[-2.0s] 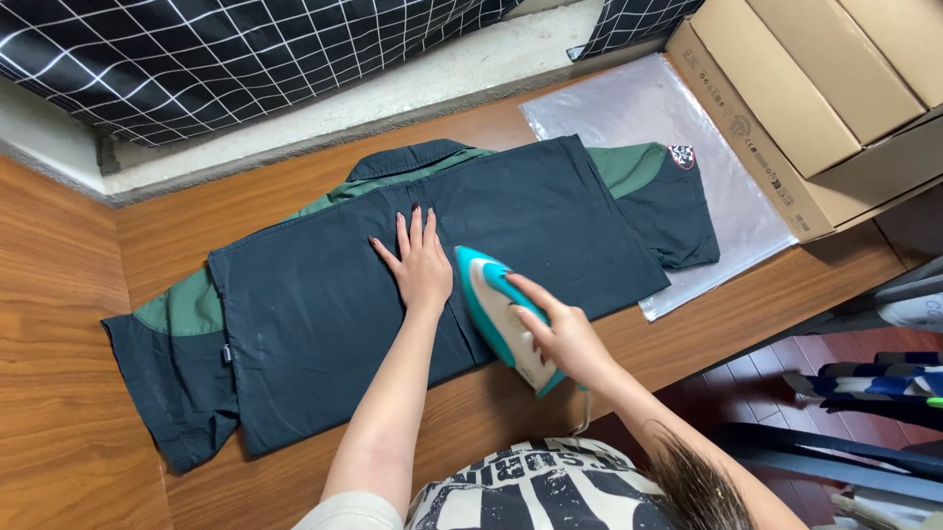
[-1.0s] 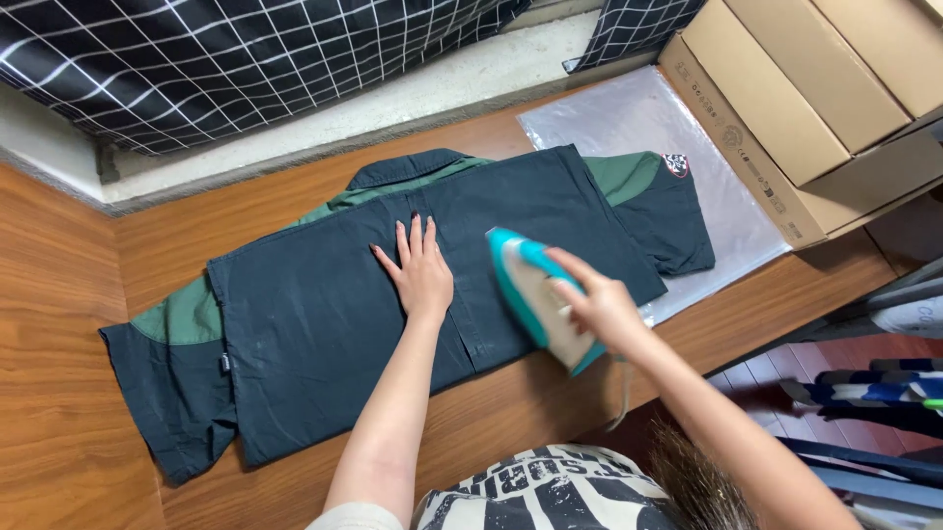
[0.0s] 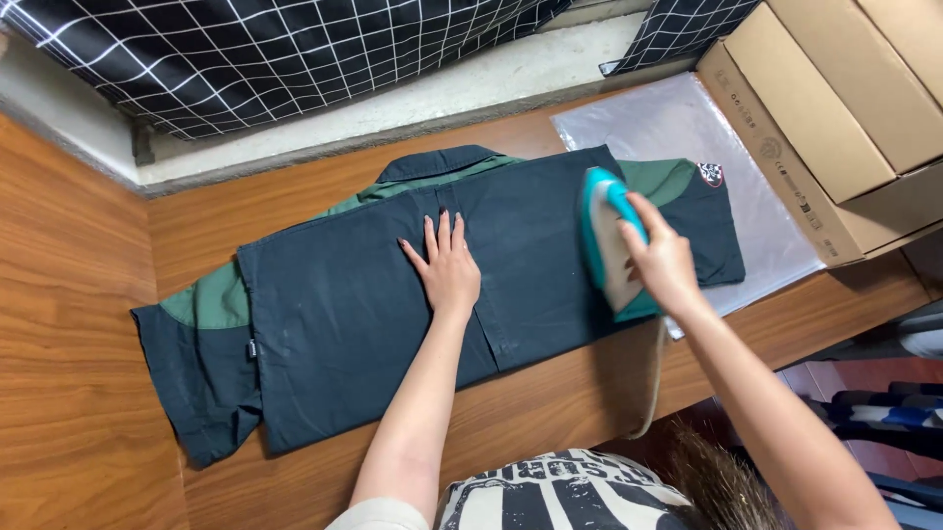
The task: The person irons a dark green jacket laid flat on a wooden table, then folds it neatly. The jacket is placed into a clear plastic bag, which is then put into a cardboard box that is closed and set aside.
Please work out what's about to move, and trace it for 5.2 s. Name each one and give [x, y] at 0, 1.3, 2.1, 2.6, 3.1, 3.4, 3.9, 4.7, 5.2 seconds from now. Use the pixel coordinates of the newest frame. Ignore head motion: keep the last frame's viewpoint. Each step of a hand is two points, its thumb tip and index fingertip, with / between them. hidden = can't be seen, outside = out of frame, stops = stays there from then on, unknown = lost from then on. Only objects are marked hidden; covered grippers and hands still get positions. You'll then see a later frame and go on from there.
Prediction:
teal and white iron: [616, 246] [589, 249] [617, 217] [565, 272] [602, 309] [694, 291] [544, 328] [688, 269] [523, 283]
right hand: [621, 229]/[623, 197] [590, 234]/[590, 201] [620, 189]/[624, 163] [571, 257]/[569, 227] [616, 300]/[613, 267] [710, 268]/[713, 242] [554, 321]/[546, 286] [679, 256]/[687, 225] [522, 270]/[517, 239]

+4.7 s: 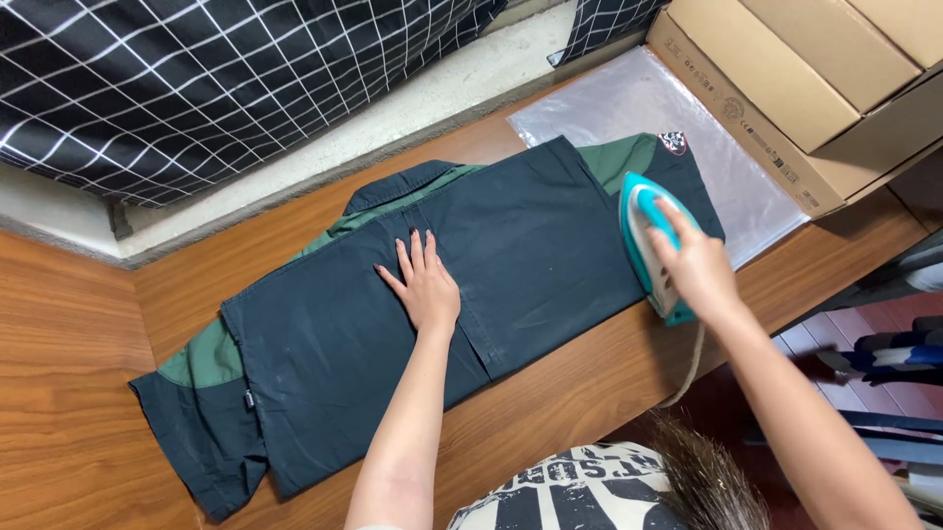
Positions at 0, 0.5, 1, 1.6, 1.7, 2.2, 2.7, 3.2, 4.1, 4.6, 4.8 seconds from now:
teal and white iron: [657, 247] [496, 286] [593, 204] [500, 348] [461, 396] [322, 520] [326, 404] [383, 346] outside outside outside
left hand: [434, 259]/[431, 236] [434, 260]/[430, 236] [439, 259]/[429, 235] [386, 332]/[364, 310] [347, 364]/[322, 343] [304, 435]/[279, 414] [302, 438]/[279, 419] [300, 434]/[279, 414] outside outside outside
right hand: [645, 236]/[649, 204] [492, 278]/[483, 247] [593, 179]/[592, 153] [492, 312]/[478, 279] [452, 349]/[434, 315] [339, 445]/[316, 418] [328, 347]/[315, 315] [379, 300]/[380, 264] outside/[332, 525] [457, 406]/[448, 365] [465, 393]/[458, 351]

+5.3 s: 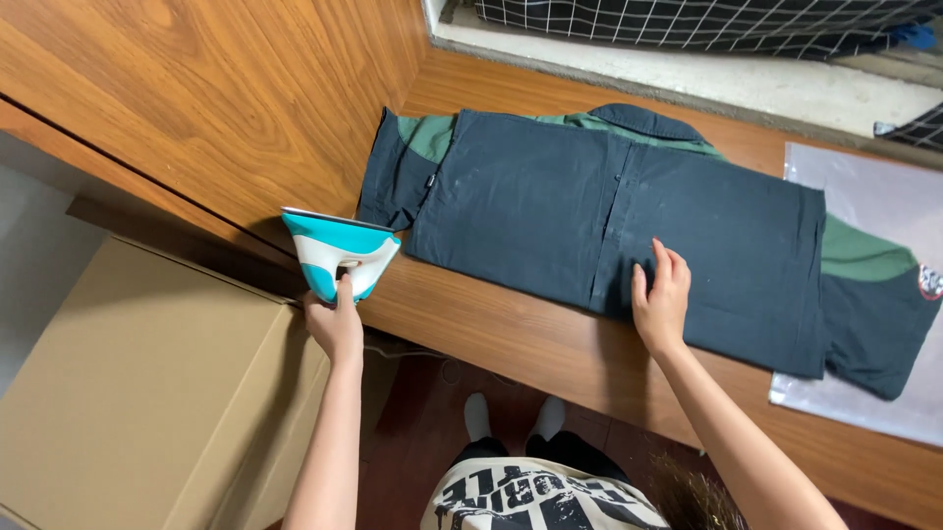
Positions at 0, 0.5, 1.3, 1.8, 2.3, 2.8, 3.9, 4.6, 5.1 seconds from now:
dark green jacket: [616, 221] [616, 221] [617, 221] [616, 221] [620, 219] [618, 219] [678, 241] stops
left hand: [345, 279]/[329, 287] [422, 264]/[408, 258] [431, 186]/[378, 214] [379, 181]/[373, 225] [419, 173]/[383, 204] [408, 158]/[381, 194] [697, 290]/[689, 285] [716, 270]/[701, 251] [581, 224]/[589, 200]
right hand: [638, 268]/[656, 240] [671, 258]/[685, 233] [678, 261]/[687, 236] [680, 259]/[689, 235] [680, 256]/[689, 233] [681, 257]/[690, 234] [685, 275]/[692, 249] [715, 235]/[715, 233] [740, 211]/[743, 206]

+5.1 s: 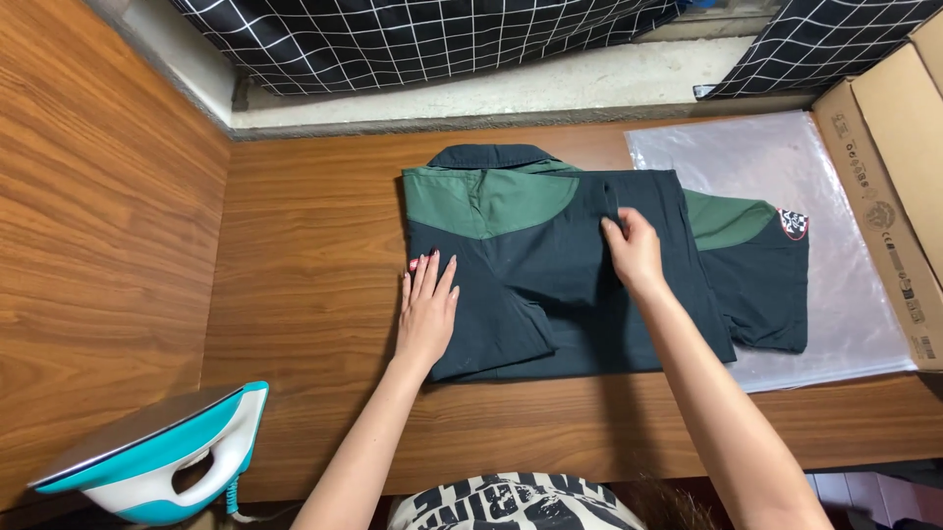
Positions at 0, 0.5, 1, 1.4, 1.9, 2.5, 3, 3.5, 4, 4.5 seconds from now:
dark green jacket: [553, 265] [549, 263] [549, 265] [552, 267] [554, 268] [556, 272] [551, 270] [552, 267] [501, 266] [492, 269]
left hand: [457, 290]/[457, 260] [481, 328]/[444, 270] [447, 364]/[471, 331] [438, 375]/[457, 348] [494, 275]/[490, 243] [530, 259]/[525, 227] [531, 258]/[527, 223] [499, 227]/[501, 209] [423, 228]/[422, 243] [415, 226]/[388, 233]
right hand: [605, 219]/[606, 212] [603, 254]/[602, 255] [599, 260]/[602, 259] [604, 270]/[611, 264] [615, 286]/[639, 251] [595, 280]/[607, 250] [786, 284]/[815, 308] [687, 209]/[678, 211] [420, 278]/[409, 269] [529, 305]/[534, 265]

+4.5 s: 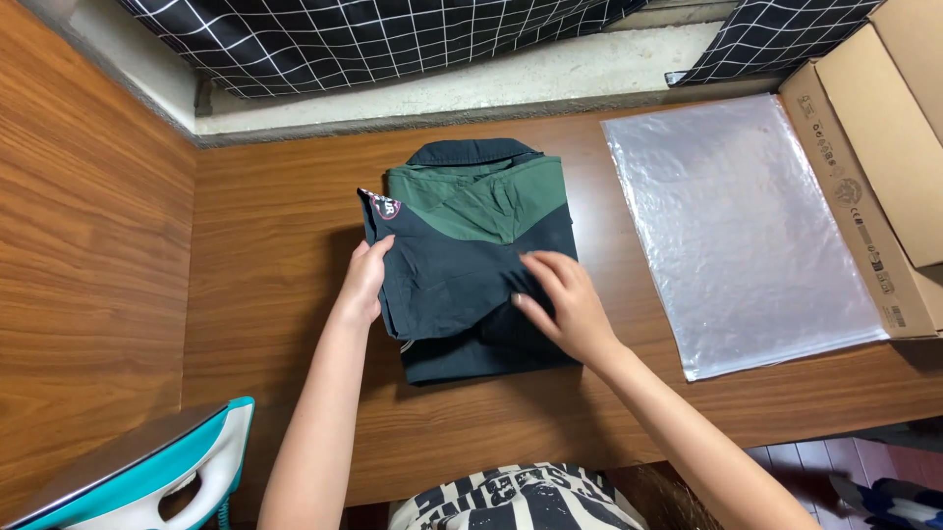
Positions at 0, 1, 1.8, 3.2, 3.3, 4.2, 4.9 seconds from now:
left hand: [399, 226]/[371, 235] [376, 247]/[358, 247] [369, 256]/[363, 263] [484, 247]/[485, 221] [487, 249]/[487, 221] [387, 271]/[400, 239] [402, 322]/[406, 264]
right hand: [518, 299]/[521, 258] [519, 309]/[511, 287] [493, 276]/[502, 228] [494, 320]/[508, 304] [502, 321]/[513, 305] [601, 288]/[603, 255] [566, 288]/[565, 238]

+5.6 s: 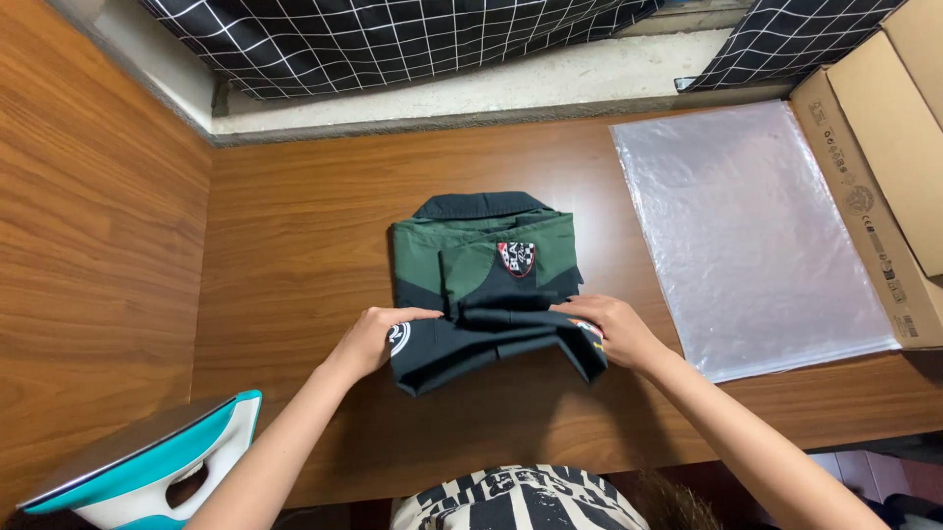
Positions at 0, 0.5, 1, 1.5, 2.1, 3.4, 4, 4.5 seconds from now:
dark green jacket: [491, 291] [491, 287] [489, 289] [496, 340] stops
left hand: [398, 335]/[436, 315] [414, 283]/[422, 305] [409, 281]/[395, 248] [489, 274]/[480, 239] [444, 283]/[419, 249] [641, 285]/[625, 250] [677, 289]/[662, 280] [684, 283]/[676, 279]
right hand: [568, 329]/[555, 312] [554, 276]/[560, 293] [558, 278]/[567, 244] [493, 278]/[481, 251] [533, 267]/[531, 237] [671, 329]/[698, 307] [715, 300]/[714, 302] [729, 287]/[736, 287]

